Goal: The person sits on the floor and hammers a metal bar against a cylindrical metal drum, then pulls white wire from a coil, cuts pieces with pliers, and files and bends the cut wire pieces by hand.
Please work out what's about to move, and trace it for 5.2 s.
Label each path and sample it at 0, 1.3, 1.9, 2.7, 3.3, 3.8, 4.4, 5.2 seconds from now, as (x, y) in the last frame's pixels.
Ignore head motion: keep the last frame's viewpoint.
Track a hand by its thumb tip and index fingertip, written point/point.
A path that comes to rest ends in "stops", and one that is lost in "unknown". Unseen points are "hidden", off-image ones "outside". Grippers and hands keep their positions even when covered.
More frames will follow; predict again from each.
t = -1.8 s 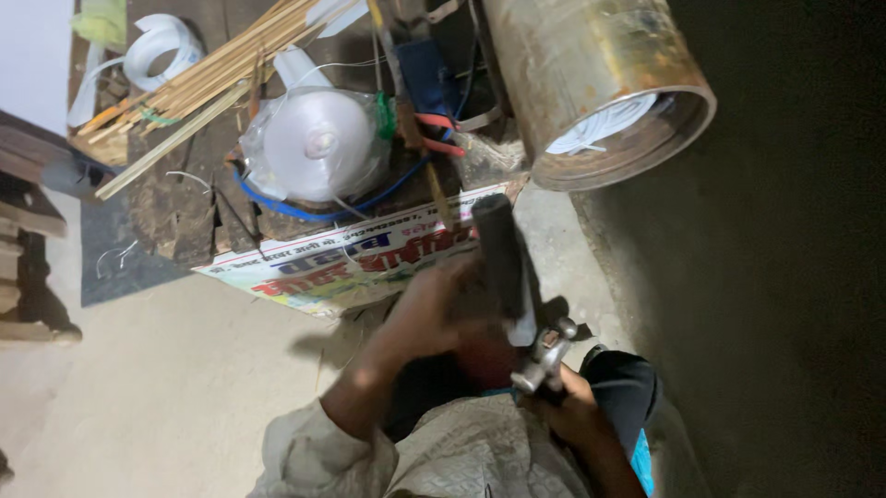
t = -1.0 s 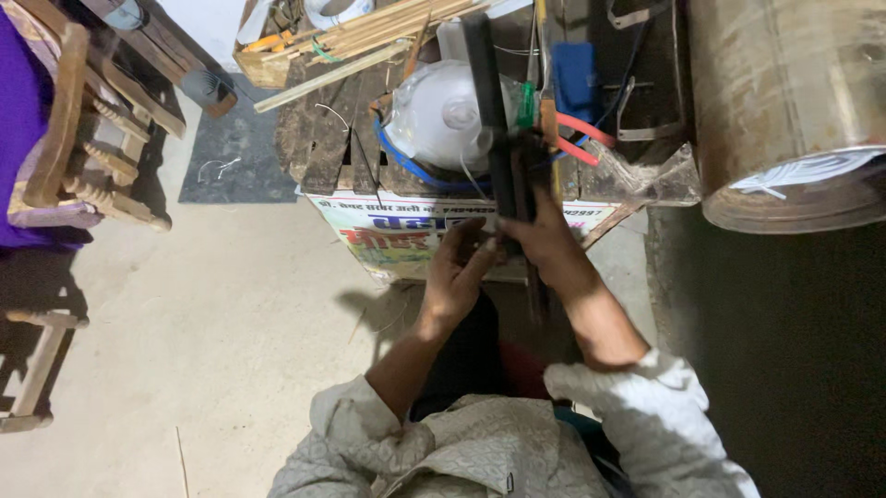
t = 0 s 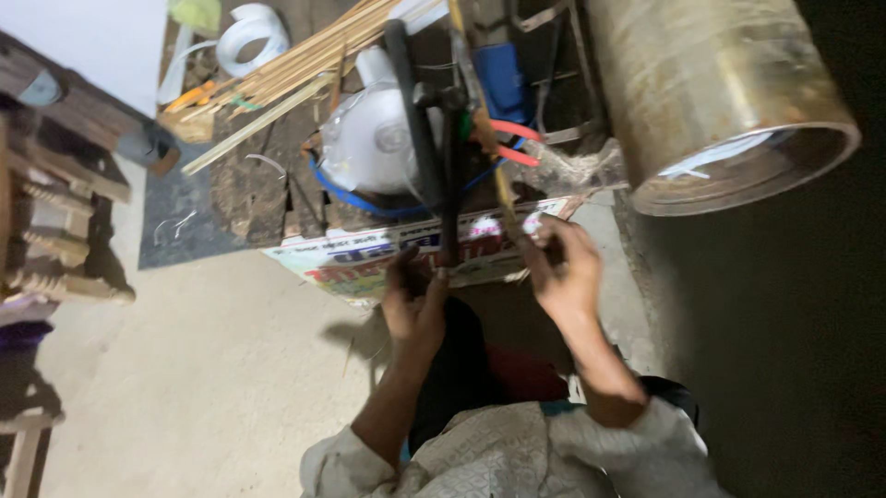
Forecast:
dark grey rod: (417, 113) (417, 113) (417, 113) (407, 126) (459, 176) (413, 187) (582, 318) (642, 335)
ball-peen hammer: (450, 163) (450, 163) (450, 163) (441, 213) (534, 254) (583, 364) (824, 422) outside
metal cylinder with white wire windings: (713, 83) (716, 55) (718, 86) (689, 99) stops
left hand: (442, 272)/(418, 248) (661, 148)/(756, 54) (685, 167)/(783, 100) (445, 157)/(402, 132) (439, 208)/(452, 181) (421, 266)/(422, 215) (567, 400)/(593, 354) (650, 359)/(681, 352)
right hand: (528, 243)/(540, 224) (825, 134)/outside (783, 171)/outside (418, 253)/(429, 243) (529, 355)/(529, 333) (540, 403)/(541, 380) (698, 363)/(723, 348) (884, 287)/outside

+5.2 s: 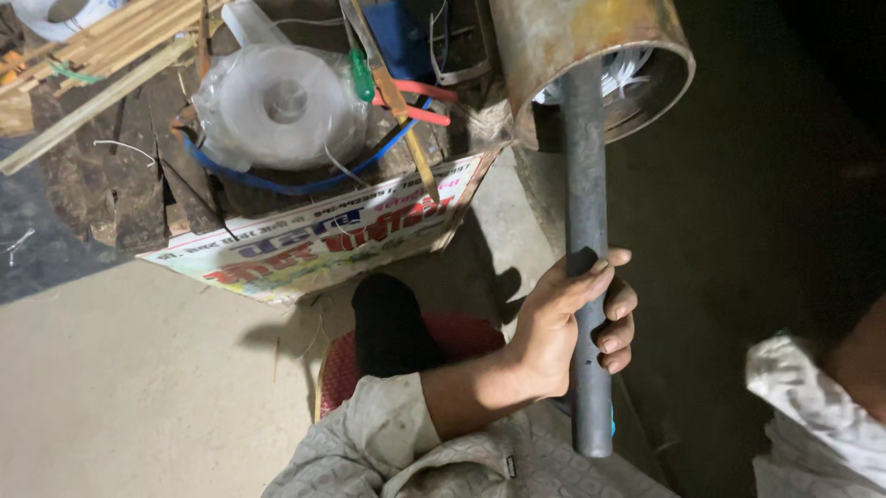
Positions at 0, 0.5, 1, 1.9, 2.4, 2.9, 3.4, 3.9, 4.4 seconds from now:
dark grey rod: (587, 249) (607, 260) (609, 261) (636, 241) (665, 245) (659, 237) (666, 246) (639, 237) (617, 258)
ball-peen hammer: (790, 181) (848, 82) (745, 156) (851, 169) outside outside outside (762, 198) (716, 259)
left hand: (595, 270)/(617, 260) (633, 288)/(641, 267) (636, 264)/(637, 243) (647, 248)/(640, 225) (666, 246)/(657, 216) (661, 254)/(656, 229) (670, 257)/(672, 237) (646, 304)/(638, 283) (634, 326)/(626, 325)
right hand: (759, 176)/(790, 143) (751, 180)/(777, 149) (747, 200)/(769, 188) (823, 150)/(820, 162) (844, 148)/outside (834, 176)/(868, 142) (809, 190)/(858, 146) (693, 227)/(715, 222) (659, 268)/(665, 267)

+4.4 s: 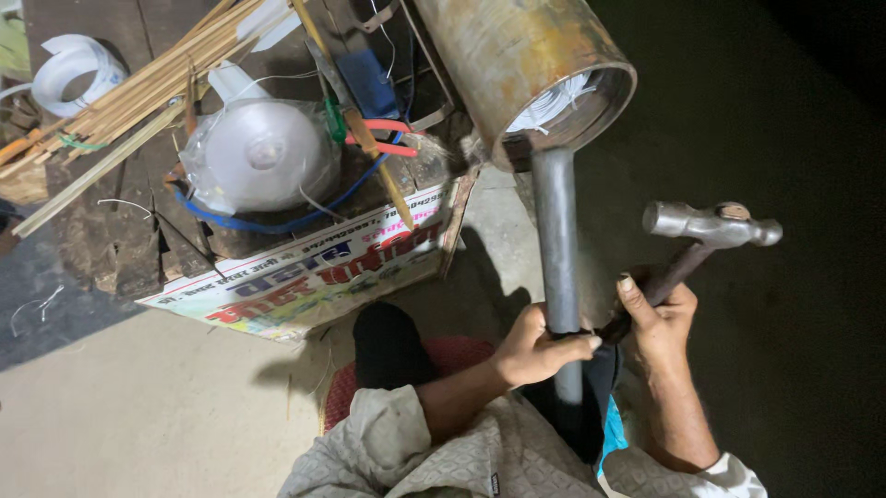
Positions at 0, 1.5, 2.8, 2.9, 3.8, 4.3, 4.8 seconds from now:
dark grey rod: (559, 274) (236, 140) (236, 140) (236, 140) (190, 155) (208, 133) (445, 294)
ball-peen hammer: (681, 267) (395, 166) (417, 188) (417, 188) (417, 188) (395, 174) (525, 343)
metal cylinder with white wire windings: (523, 53) (523, 53) (540, 40) (551, 51) (517, 62) stops
left hand: (594, 343)/(586, 342) (351, 120)/(315, 66) (488, 73)/outside (532, 52)/outside (219, 186)/(165, 176) (258, 181)/(212, 164) (437, 363)/(427, 344)
right hand: (621, 280)/(629, 279) (423, 199)/(435, 176) (571, 76)/outside (575, 90)/(653, 14) (474, 236)/(491, 213) (430, 230)/(434, 204) (517, 350)/(525, 337)

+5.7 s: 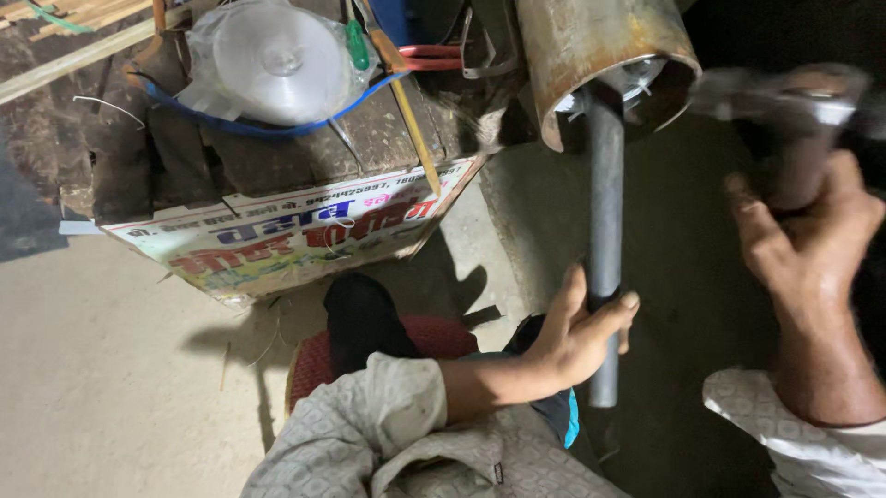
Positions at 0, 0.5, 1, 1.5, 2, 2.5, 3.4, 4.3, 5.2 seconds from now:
dark grey rod: (605, 242) (617, 234) (650, 238) (647, 242) (642, 240) (674, 238) (667, 243) (652, 257) (703, 246)
ball-peen hammer: (803, 159) (810, 156) (816, 153) (823, 150) (729, 171) (833, 160) (661, 247) (656, 301) (664, 248)
left hand: (635, 302)/(620, 298) (652, 280)/(625, 264) (685, 295)/(653, 279) (678, 285)/(659, 251) (675, 278)/(653, 246) (696, 279)/(673, 246) (669, 317)/(654, 281) (644, 334)/(629, 292) (656, 299)/(612, 238)
right hand: (729, 181)/(776, 196) (746, 190)/(786, 171) (752, 184)/(787, 162) (767, 192)/(795, 169) (751, 207)/(769, 186) (755, 205)/(791, 181) (664, 254)/(686, 234) (638, 298)/(642, 292) (665, 249)/(670, 245)

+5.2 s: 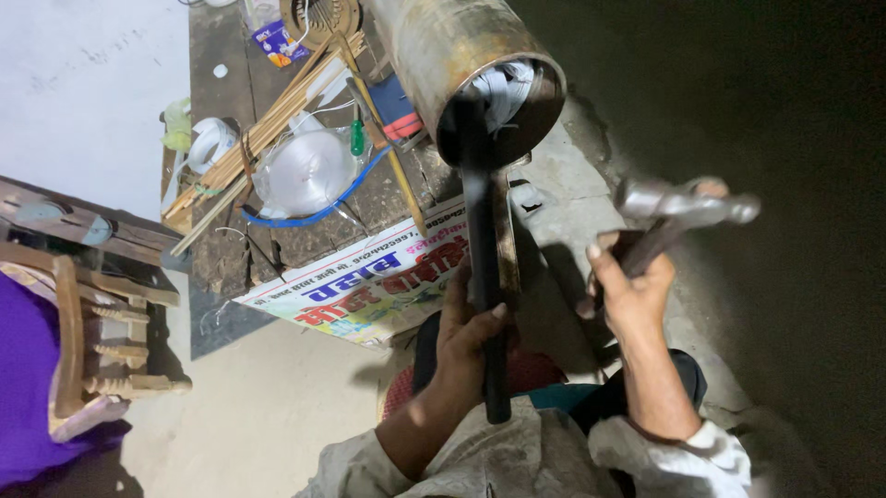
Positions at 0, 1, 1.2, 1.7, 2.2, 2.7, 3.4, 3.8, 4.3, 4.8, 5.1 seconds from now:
dark grey rod: (483, 256) (449, 265) (435, 250) (442, 259) (422, 260) (394, 284) (396, 247) (414, 249) (456, 312) (283, 267) (226, 212)
ball-peen hammer: (651, 246) (575, 253) (634, 235) (567, 205) (511, 217) (528, 295) (497, 200) (473, 151) (556, 296) (370, 218) (356, 184)
left hand: (498, 317)/(473, 257) (461, 345)/(449, 278) (446, 314)/(431, 249) (452, 291)/(441, 236) (431, 302)/(419, 244) (383, 353)/(405, 283) (387, 279)/(434, 229) (414, 254)/(459, 239) (407, 355)/(411, 335) (308, 326)/(309, 322) (247, 273)/(238, 259)
right hand: (593, 252)/(604, 246) (537, 278)/(544, 271) (579, 247)/(586, 243) (529, 232)/(540, 222) (487, 250)/(496, 248) (522, 318)/(530, 310) (515, 215)/(539, 198) (552, 201)/(555, 174) (572, 312)/(577, 309) (422, 243)/(426, 222) (395, 195)/(395, 174)

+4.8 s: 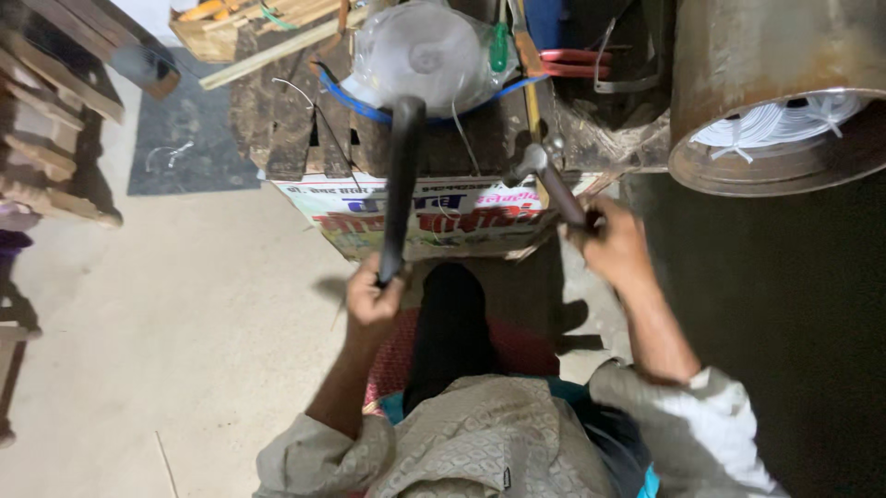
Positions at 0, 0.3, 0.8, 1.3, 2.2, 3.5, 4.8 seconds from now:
dark grey rod: (400, 191) (389, 103) outside (433, 27) stops
ball-peen hammer: (559, 191) (552, 138) (622, 119) stops
metal cylinder with white wire windings: (782, 69) (782, 69) (782, 69) (782, 69) (810, 73) (805, 36) outside
left hand: (406, 271)/(406, 266) (383, 192)/(369, 166) (404, 40)/outside (617, 66)/(629, 13) outside outside (841, 220)/outside
right hand: (567, 231)/(580, 208) (555, 159)/(565, 134) (543, 226)/(551, 206) (746, 253)/(763, 254) (739, 154)/(749, 131) outside outside

